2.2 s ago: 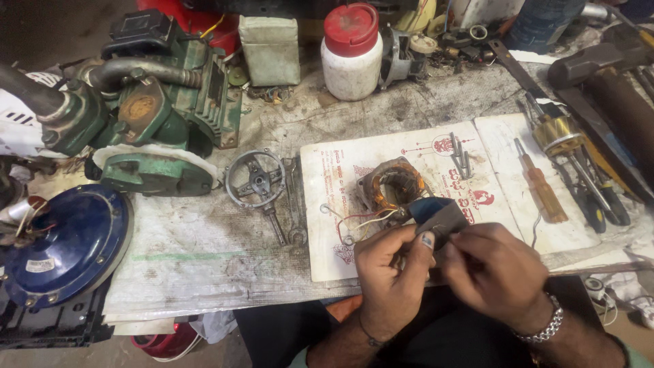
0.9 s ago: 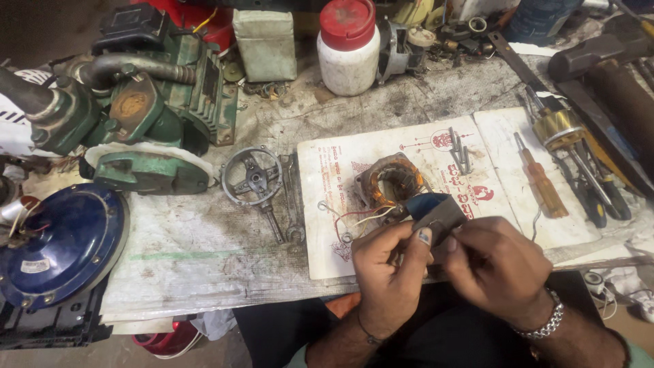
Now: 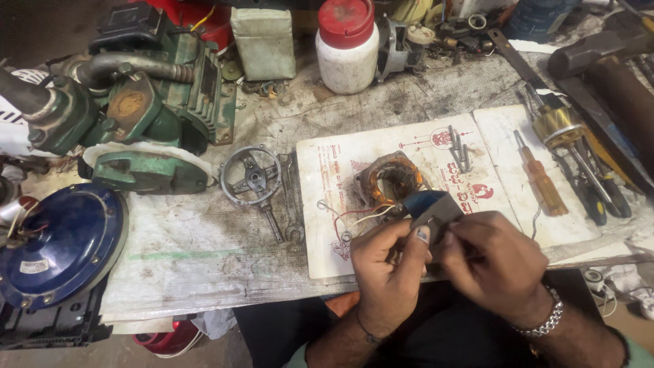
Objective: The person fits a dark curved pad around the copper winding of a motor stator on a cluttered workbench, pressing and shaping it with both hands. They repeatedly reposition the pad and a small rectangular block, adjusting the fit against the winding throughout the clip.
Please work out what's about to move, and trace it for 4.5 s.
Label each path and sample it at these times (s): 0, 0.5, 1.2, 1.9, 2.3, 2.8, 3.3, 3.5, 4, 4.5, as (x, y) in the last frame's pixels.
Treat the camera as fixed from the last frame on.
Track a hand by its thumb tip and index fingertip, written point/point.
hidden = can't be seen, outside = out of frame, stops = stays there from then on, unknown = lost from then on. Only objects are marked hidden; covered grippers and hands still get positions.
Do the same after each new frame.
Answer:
left hand: (423, 230)/(427, 236) (422, 229)/(427, 237) (424, 229)/(429, 235) (423, 229)/(430, 233) (423, 230)/(427, 238) (425, 229)/(431, 228) (426, 231)/(429, 228) (425, 230)/(429, 228) (426, 230)/(426, 221) (428, 232)/(425, 217)

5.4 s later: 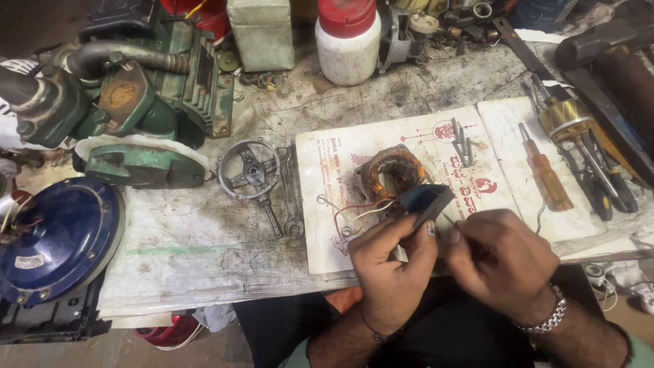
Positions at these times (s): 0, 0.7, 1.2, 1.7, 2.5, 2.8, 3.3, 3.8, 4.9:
left hand: (426, 227)/(423, 212) (427, 226)/(423, 215) (426, 228)/(423, 216) (425, 228)/(423, 217) (423, 228)/(423, 226) stops

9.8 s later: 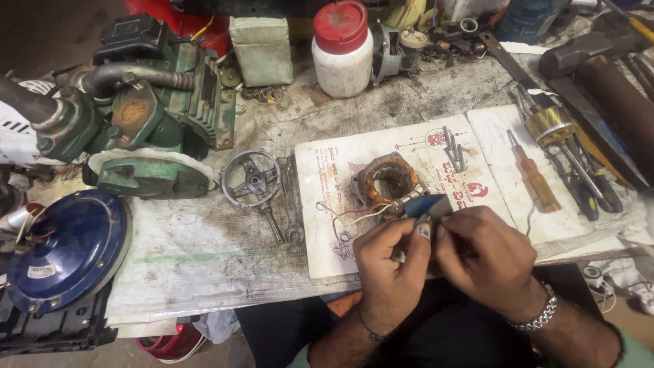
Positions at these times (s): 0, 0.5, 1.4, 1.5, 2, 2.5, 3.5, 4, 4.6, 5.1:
folded dark sandpaper with blue backing: (429, 208) (429, 208) (433, 211) (430, 208) (434, 209) (441, 208) (444, 206) (448, 207) (438, 208) (439, 208)
left hand: (424, 229)/(426, 227) (426, 228)/(428, 228) (425, 227)/(427, 228) (425, 227)/(427, 227) (424, 227)/(426, 224) (440, 232)/(445, 220) (436, 231)/(425, 217) (444, 233)/(437, 217) (436, 227)/(424, 220) (433, 230)/(425, 223)
right hand: (441, 230)/(454, 221) (442, 229)/(455, 222) (445, 227)/(458, 221) (444, 230)/(457, 221) (470, 215)/(483, 205) (471, 214)/(486, 206) (480, 220)/(496, 213) (479, 219)/(495, 211) (469, 222)/(481, 215) (462, 221)/(474, 216)

